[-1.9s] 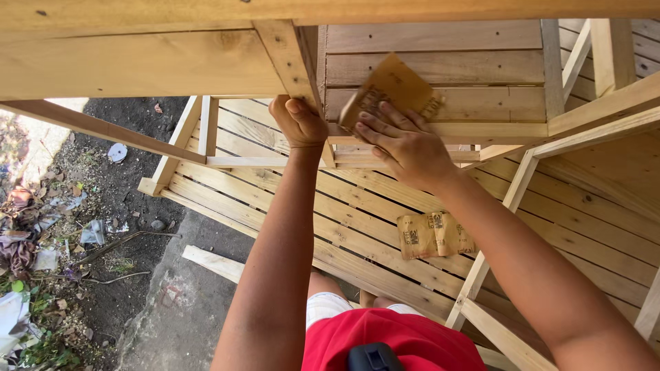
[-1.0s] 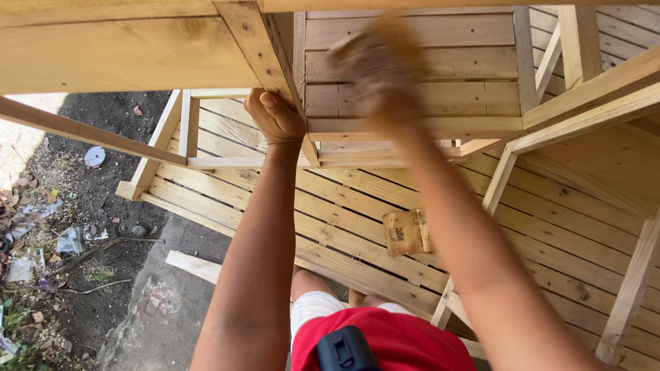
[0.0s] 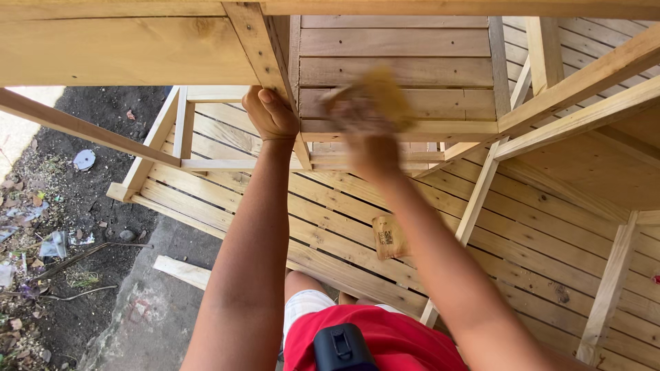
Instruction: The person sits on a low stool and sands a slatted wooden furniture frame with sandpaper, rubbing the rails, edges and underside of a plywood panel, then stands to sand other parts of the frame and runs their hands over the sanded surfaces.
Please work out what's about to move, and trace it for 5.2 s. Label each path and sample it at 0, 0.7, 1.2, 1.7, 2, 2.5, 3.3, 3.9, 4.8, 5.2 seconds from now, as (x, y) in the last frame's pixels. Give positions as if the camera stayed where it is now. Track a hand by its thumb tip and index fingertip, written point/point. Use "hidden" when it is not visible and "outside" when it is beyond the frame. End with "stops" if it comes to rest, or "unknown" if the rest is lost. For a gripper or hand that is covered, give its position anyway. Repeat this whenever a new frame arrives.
tan sandpaper sheet with dark grit side: (369, 101) (481, 127) (461, 101) (442, 103) (442, 115) (449, 97) (442, 105) (441, 126) (350, 115) (352, 120)
left hand: (267, 92)/(275, 105) (269, 93)/(278, 105) (281, 109)/(262, 103) (403, 133)/(428, 88) (420, 117)/(445, 88) (386, 108)/(371, 73) (384, 105)/(372, 72) (380, 101)/(370, 66) (322, 89)/(313, 61) (319, 83)/(308, 62)
right hand: (352, 134)/(338, 115) (447, 135)/(455, 110) (427, 109)/(439, 87) (457, 108)/(438, 113) (406, 141)/(436, 100) (428, 123)/(462, 96) (430, 127)/(460, 103) (429, 135)/(458, 110) (362, 135)/(366, 107) (370, 145)/(375, 117)

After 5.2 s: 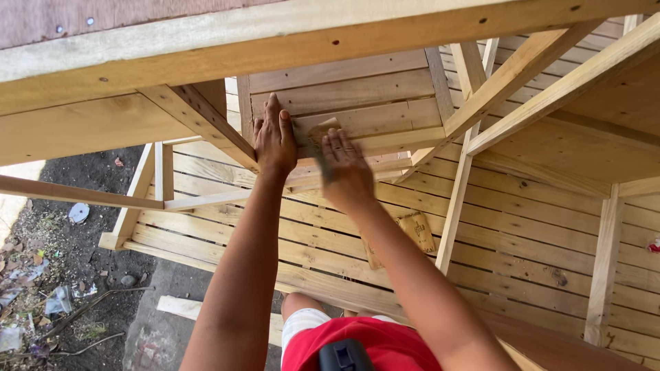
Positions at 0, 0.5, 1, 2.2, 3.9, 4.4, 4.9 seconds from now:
tan sandpaper sheet with dark grit side: (322, 140) (363, 131) (415, 126) (321, 151) (381, 129) (354, 129) (313, 131)
left hand: (283, 112)/(271, 93) (285, 111)/(272, 90) (292, 116)/(274, 91) (246, 165)/(235, 154) (268, 103)/(262, 114) (273, 107)/(268, 119) (275, 115)/(271, 125)
right hand: (343, 161)/(343, 135) (376, 148)/(375, 120) (403, 146)/(410, 121) (326, 165)/(311, 138) (359, 128)/(368, 116) (357, 137)/(352, 111) (332, 147)/(330, 118)

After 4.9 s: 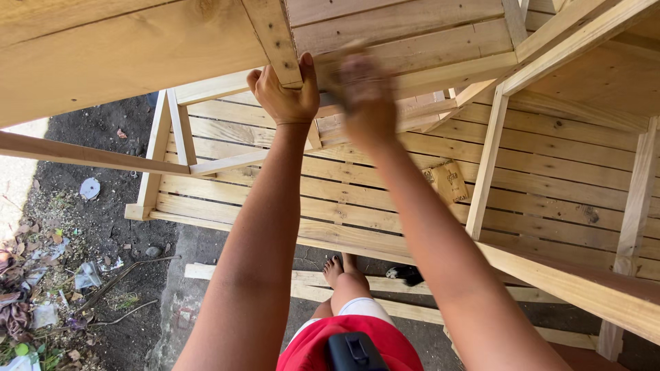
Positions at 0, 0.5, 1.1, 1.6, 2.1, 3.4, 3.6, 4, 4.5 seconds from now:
tan sandpaper sheet with dark grit side: (342, 74) (339, 78) (392, 45) (365, 92) (327, 111) (447, 105) (369, 124) (373, 120) (378, 119)
left hand: (306, 54)/(300, 67) (305, 62)/(299, 74) (300, 62)/(295, 72) (302, 58)/(296, 67) (298, 63)/(292, 69) (409, 74)/(420, 46) (405, 64)/(420, 46) (409, 62)/(424, 47) (409, 62)/(422, 48)
right hand: (362, 92)/(360, 58) (362, 102)/(361, 68) (382, 86)/(392, 55) (385, 105)/(382, 72) (335, 128)/(327, 104) (423, 96)/(421, 94) (366, 114)/(390, 108) (369, 110)/(393, 102) (377, 111)/(397, 103)

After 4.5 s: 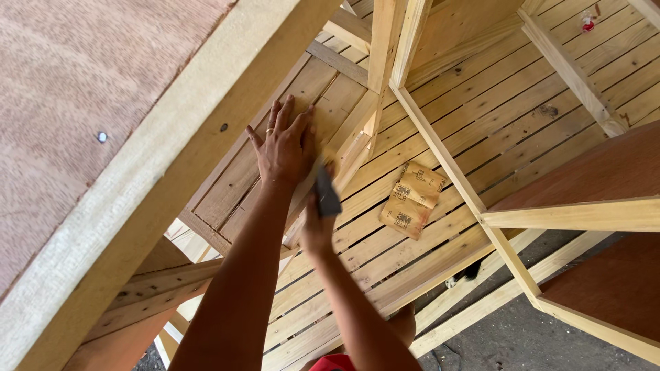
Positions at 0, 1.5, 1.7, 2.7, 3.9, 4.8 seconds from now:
tan sandpaper sheet with dark grit side: (327, 189) (376, 125) (336, 174) (373, 121) (361, 134) (311, 195)
left hand: (311, 129)/(312, 110) (310, 127)/(312, 110) (310, 127)/(312, 111) (311, 130)/(313, 111) (273, 199)/(235, 197) (269, 186)/(245, 193)
right hand: (320, 184)/(330, 163) (353, 141)/(343, 135) (329, 165)/(337, 153) (350, 133)/(342, 123) (365, 130)/(341, 133) (317, 178)/(292, 194)

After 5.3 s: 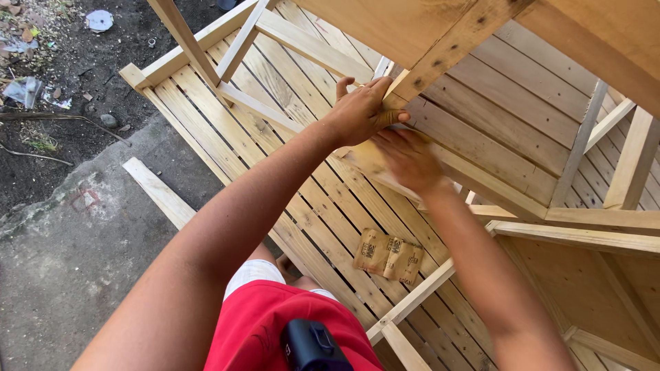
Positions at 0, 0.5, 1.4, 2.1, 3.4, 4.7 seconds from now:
tan sandpaper sheet with dark grit side: (369, 155) (361, 153) (446, 86) (457, 129) (432, 74) (421, 59)
left hand: (409, 117)/(390, 93) (409, 114)/(391, 80) (347, 97)/(359, 89) (412, 95)/(421, 84) (408, 37)/(406, 25) (441, 21)/(426, 15)
right hand: (389, 155)/(374, 130) (377, 145)/(364, 121) (402, 67)/(460, 44) (450, 124)/(448, 133) (423, 104)/(473, 69) (434, 111)/(451, 82)

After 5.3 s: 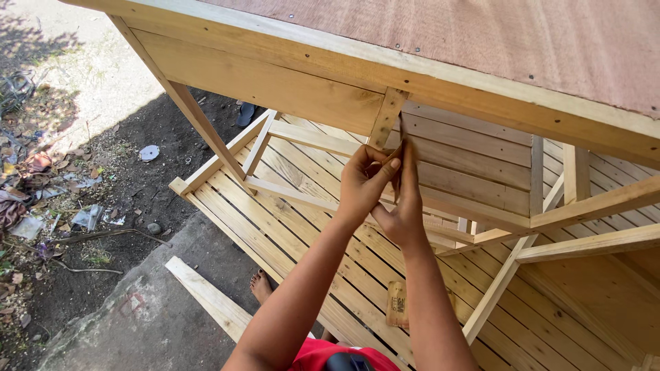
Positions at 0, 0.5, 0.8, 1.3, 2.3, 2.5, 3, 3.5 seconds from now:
tan sandpaper sheet with dark grit side: (398, 155) (401, 133) (407, 116) (413, 99) (432, 42) stops
left hand: (395, 160)/(388, 161) (350, 140)/(334, 102) (353, 139)/(342, 97) (313, 116)/(310, 92) (304, 189)/(278, 110) (297, 178)/(264, 98) (316, 193)/(284, 105) (315, 189)/(281, 102)
right hand: (372, 195)/(406, 147) (409, 128)/(405, 105) (404, 126)/(388, 114) outside (415, 208)/(497, 181) (417, 220)/(503, 189) (406, 202)/(480, 167) (418, 210)/(476, 175)

